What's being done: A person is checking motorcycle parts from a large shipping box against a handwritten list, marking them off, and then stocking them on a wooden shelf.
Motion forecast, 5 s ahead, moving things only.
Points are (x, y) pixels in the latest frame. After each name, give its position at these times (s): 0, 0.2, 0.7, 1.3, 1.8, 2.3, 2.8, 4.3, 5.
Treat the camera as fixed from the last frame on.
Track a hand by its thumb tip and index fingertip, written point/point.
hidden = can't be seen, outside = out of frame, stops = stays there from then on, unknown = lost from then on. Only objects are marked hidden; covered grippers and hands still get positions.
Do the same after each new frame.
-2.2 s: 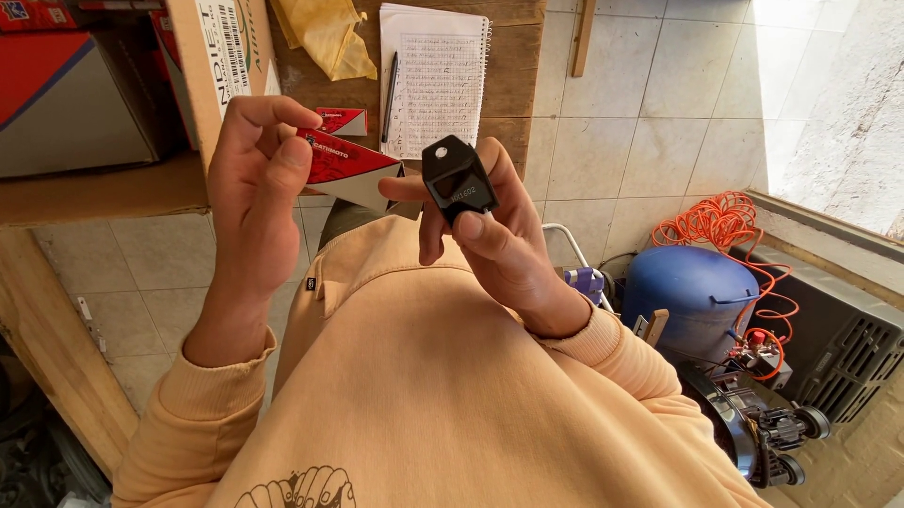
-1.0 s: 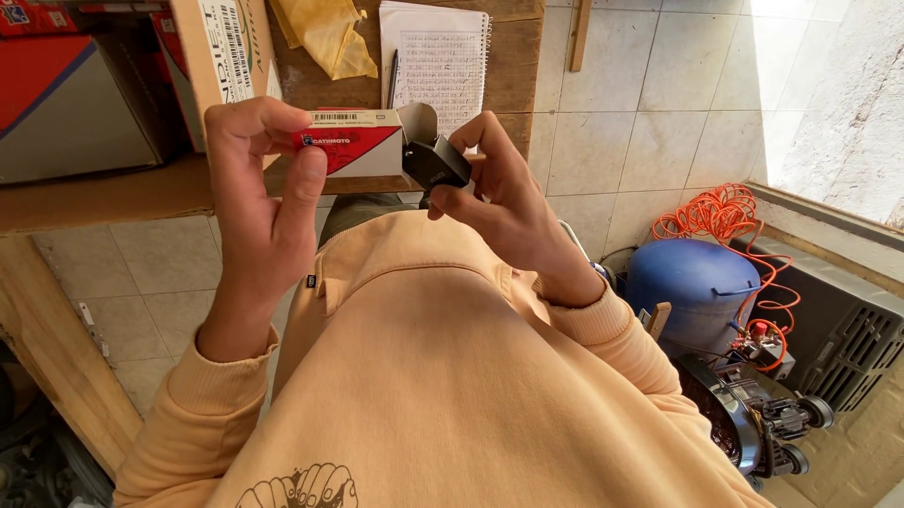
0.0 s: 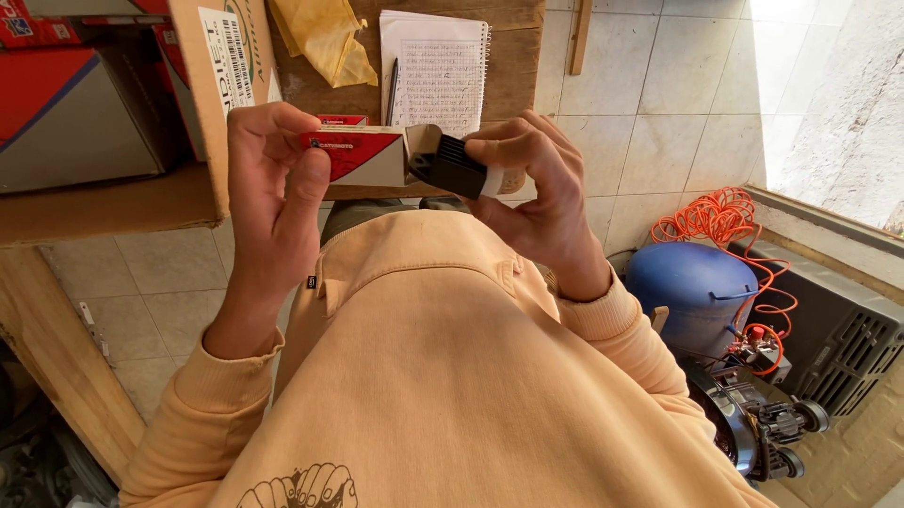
small red and grey parts box: (359, 157) (360, 159) (363, 164) (372, 184) (397, 226) (407, 233) (412, 239) (416, 215) (397, 210)
black regulator with white connector: (458, 168) (449, 173) (453, 164) (451, 184) (443, 183) (434, 188) (428, 206) hidden hidden
left hand: (319, 153)/(307, 122) (319, 153)/(307, 124) (330, 162)/(314, 131) (348, 203)/(321, 167) (402, 241)/(393, 170) (416, 259)/(390, 199) (415, 253)/(401, 194) (423, 236)/(399, 175) (396, 197)/(384, 171)
right hand: (447, 191)/(470, 150) (443, 195)/(461, 159) (444, 190)/(476, 164) (452, 202)/(471, 188) (448, 199)/(470, 178) (445, 194)/(458, 182) (425, 220)/(446, 200) (423, 194)/(435, 183) (407, 243)/(409, 168)

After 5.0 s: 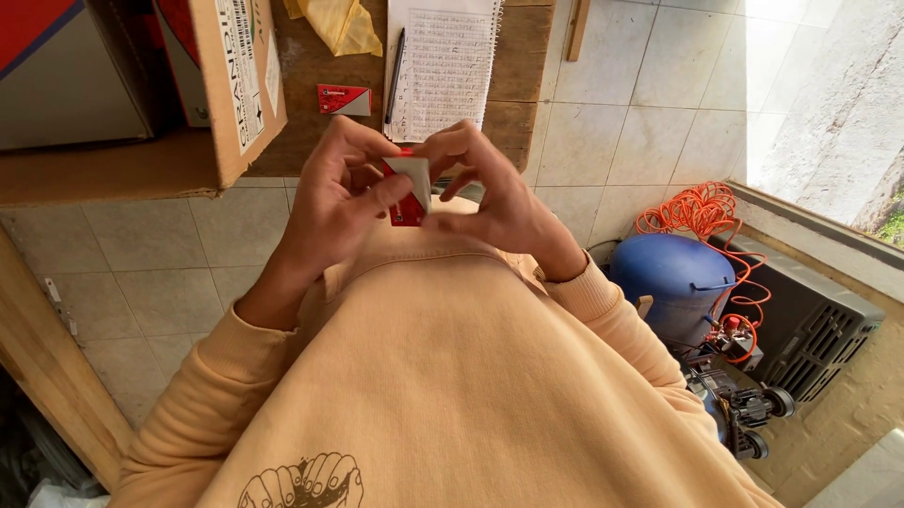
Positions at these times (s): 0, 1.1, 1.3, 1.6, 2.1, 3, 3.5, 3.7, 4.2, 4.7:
small red and grey parts box: (407, 189) (305, 200) (299, 192) (340, 170) (360, 158) (423, 158) (349, 164) (355, 172) (354, 129) (339, 63)
yellow cloth: (336, 24) (340, 34) (329, 32) (375, 122) (392, 116) (444, 119) (401, 46) (351, 27) stops
left hand: (407, 176)/(394, 148) (262, 170)/(336, 146) (266, 193)/(315, 130) (363, 204)/(335, 131) (382, 161)/(366, 115) (391, 159)/(411, 124) (325, 140)/(350, 149) (325, 128)/(360, 154) (300, 145)/(331, 138) (324, 218)/(323, 182)
right hand: (417, 224)/(421, 146) (355, 66)/(346, 26) (352, 51)/(359, 44) (365, 161)/(386, 145) (441, 95)/(362, 79) (458, 97)/(447, 129) (416, 73)/(420, 60) (394, 102)/(388, 65) (376, 139)/(378, 112) (374, 65)/(370, 48)

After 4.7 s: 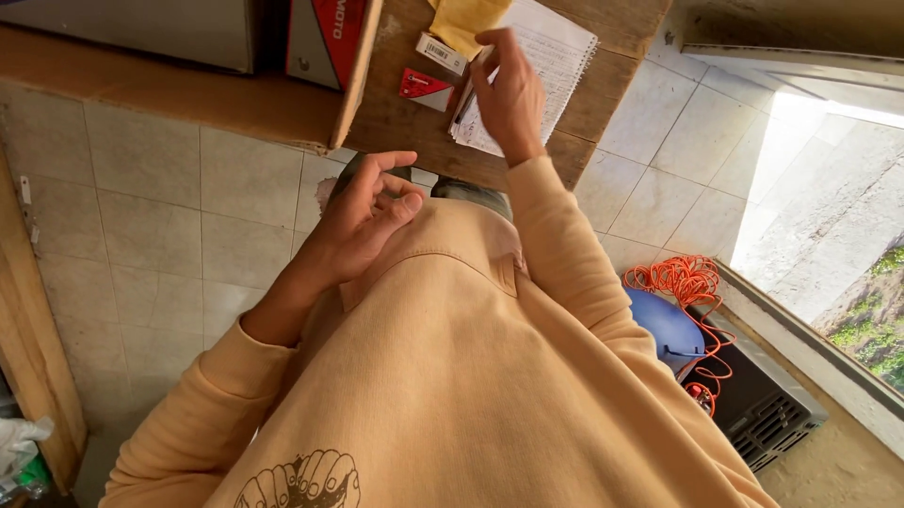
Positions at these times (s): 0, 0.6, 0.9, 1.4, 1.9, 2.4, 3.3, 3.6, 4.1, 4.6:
small red and grey parts box: (425, 89) (425, 106) (458, 163) (500, 184) (493, 180) (543, 208) (483, 128) (513, 148) (517, 154) (525, 139)
black regulator with white connector: hidden hidden hidden hidden hidden hidden (580, 225) (578, 227) (622, 190) (608, 204)
left hand: (414, 199)/(411, 163) (425, 193)/(416, 143) (464, 183)/(459, 131) (507, 203)/(521, 158) (518, 216)/(521, 149) (540, 199)/(568, 192) (428, 132)/(403, 82) (456, 154)/(438, 109) (461, 159)/(447, 117) (474, 145)/(474, 125)
right hand: (472, 65)/(476, 47) (446, 123)/(446, 94) (470, 179)/(466, 144) (519, 179)/(517, 160) (522, 186)/(513, 184) (532, 137)/(496, 174) (552, 238)/(633, 225) (554, 234)/(629, 217) (590, 205)/(670, 188) (565, 201)/(636, 172)

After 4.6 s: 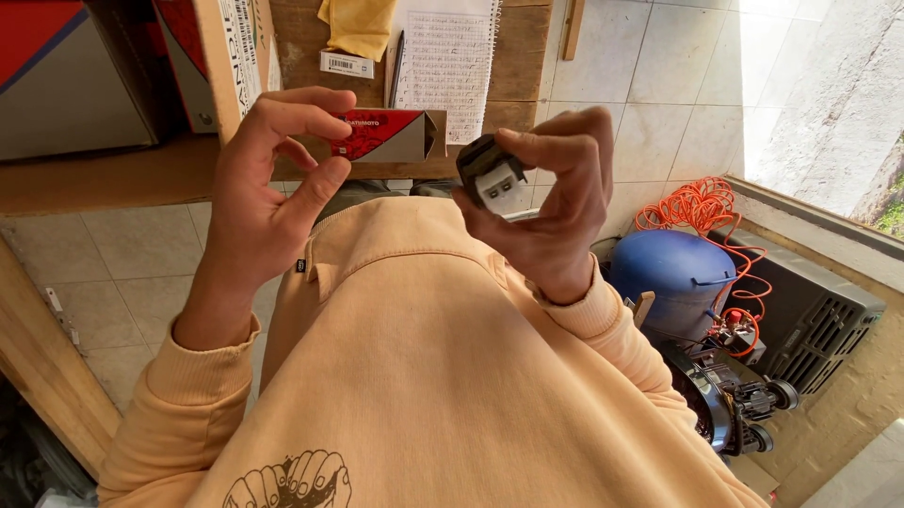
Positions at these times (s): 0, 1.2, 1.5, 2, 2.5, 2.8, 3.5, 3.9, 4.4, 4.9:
small red and grey parts box: (384, 137) (397, 144) (394, 141) (405, 140) (416, 165) (408, 160) (416, 158) (422, 154) (412, 169) (469, 164)
black regulator with white connector: (493, 174) (508, 123) (510, 127) (472, 150) (494, 165) (487, 158) (477, 180) (480, 155) (498, 146) (551, 157)
left hand: (346, 156)/(338, 137) (359, 162)/(345, 140) (358, 160)/(343, 135) (367, 164)/(353, 139) (386, 183)/(371, 161) (384, 185)/(371, 162) (388, 180)/(369, 161) (389, 175)/(377, 156) (379, 186)/(374, 173) (439, 184)/(428, 173)
right hand: (454, 183)/(505, 135) (514, 161)/(532, 91) (510, 164)/(532, 98) (496, 168)/(469, 111) (525, 158)/(474, 135) (509, 160)/(477, 128) (470, 206)/(465, 145) (494, 167)/(475, 112) (497, 159)/(500, 106) (521, 188)/(569, 123)

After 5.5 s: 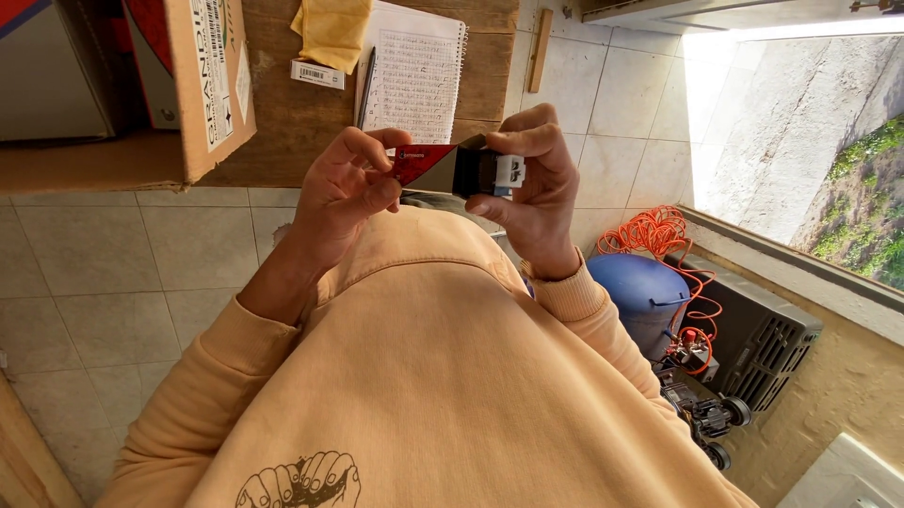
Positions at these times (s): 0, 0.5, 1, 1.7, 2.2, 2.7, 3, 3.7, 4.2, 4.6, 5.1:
small red and grey parts box: (425, 167) (417, 170) (408, 162) (405, 175) (409, 177) (395, 186) (367, 178) (309, 163) (339, 120) (361, 120) (394, 149)
black regulator with white connector: (486, 172) (463, 174) (438, 160) hidden hidden hidden hidden hidden hidden hidden hidden
yellow cloth: (331, 32) (331, 32) (331, 32) (331, 32) (331, 32) (331, 32) (331, 32) (337, 70) (343, 104) (369, 118) (411, 118)
left hand: (396, 186)/(382, 167) (386, 190)/(373, 167) (375, 184)/(365, 157) (414, 194)/(404, 136) (418, 203)/(409, 131) (402, 197)/(397, 135) (367, 173)/(371, 137) (308, 173)/(300, 123) (369, 167)/(345, 100) (388, 172)/(360, 111) (414, 182)/(378, 113)
right hand: (468, 206)/(498, 137) (469, 190)/(474, 148) (458, 190)/(457, 163) (430, 192)/(436, 153) (417, 187)/(444, 151) (405, 174)/(413, 157) (378, 165)/(383, 141) (362, 93)/(334, 62) (344, 143)/(331, 130) (349, 186)/(325, 149) (407, 95)/(365, 73)

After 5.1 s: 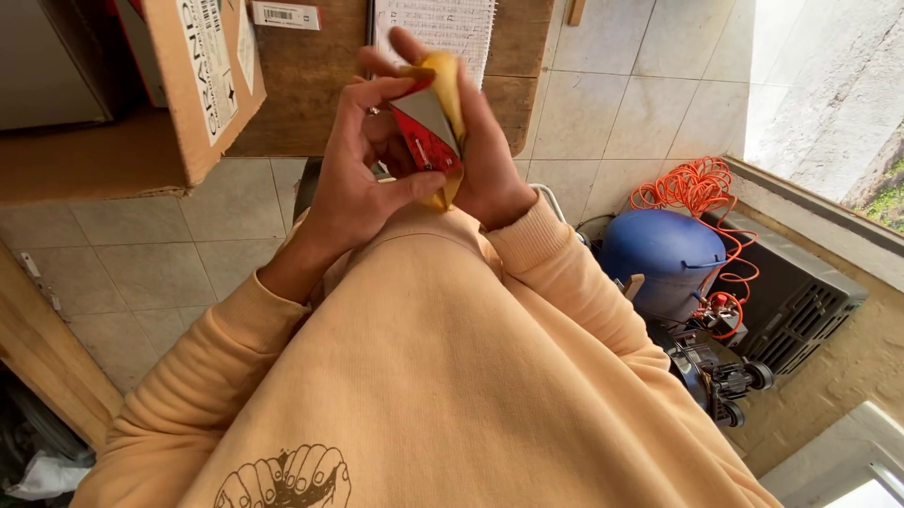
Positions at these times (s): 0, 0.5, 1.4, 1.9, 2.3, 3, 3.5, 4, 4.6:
small red and grey parts box: (285, 16) (285, 16) (285, 16) (285, 16) (291, 37) (296, 56) (316, 70) stops
small red and grey parts box: (427, 135) (438, 147) (404, 122) (347, 153) (334, 168) (294, 184) (318, 124) (327, 82) (321, 84)
yellow cloth: (448, 99) (436, 108) (429, 149) (409, 124) (297, 25) hidden hidden hidden hidden
left hand: (450, 174)/(409, 91) (450, 175)/(419, 90) (429, 161)/(387, 79) (368, 190)/(332, 116) (360, 208)/(310, 133) (300, 200)/(284, 171) (324, 144)/(314, 116) (325, 137)/(291, 118) (339, 146)/(327, 132)
right hand: (444, 71)/(392, 36) (448, 74)/(431, 53) (436, 101)/(393, 114) (409, 108)/(438, 134) (349, 63)/(362, 42) (346, 66)/(328, 39) (359, 143)/(343, 106) (354, 91)/(362, 77) unknown

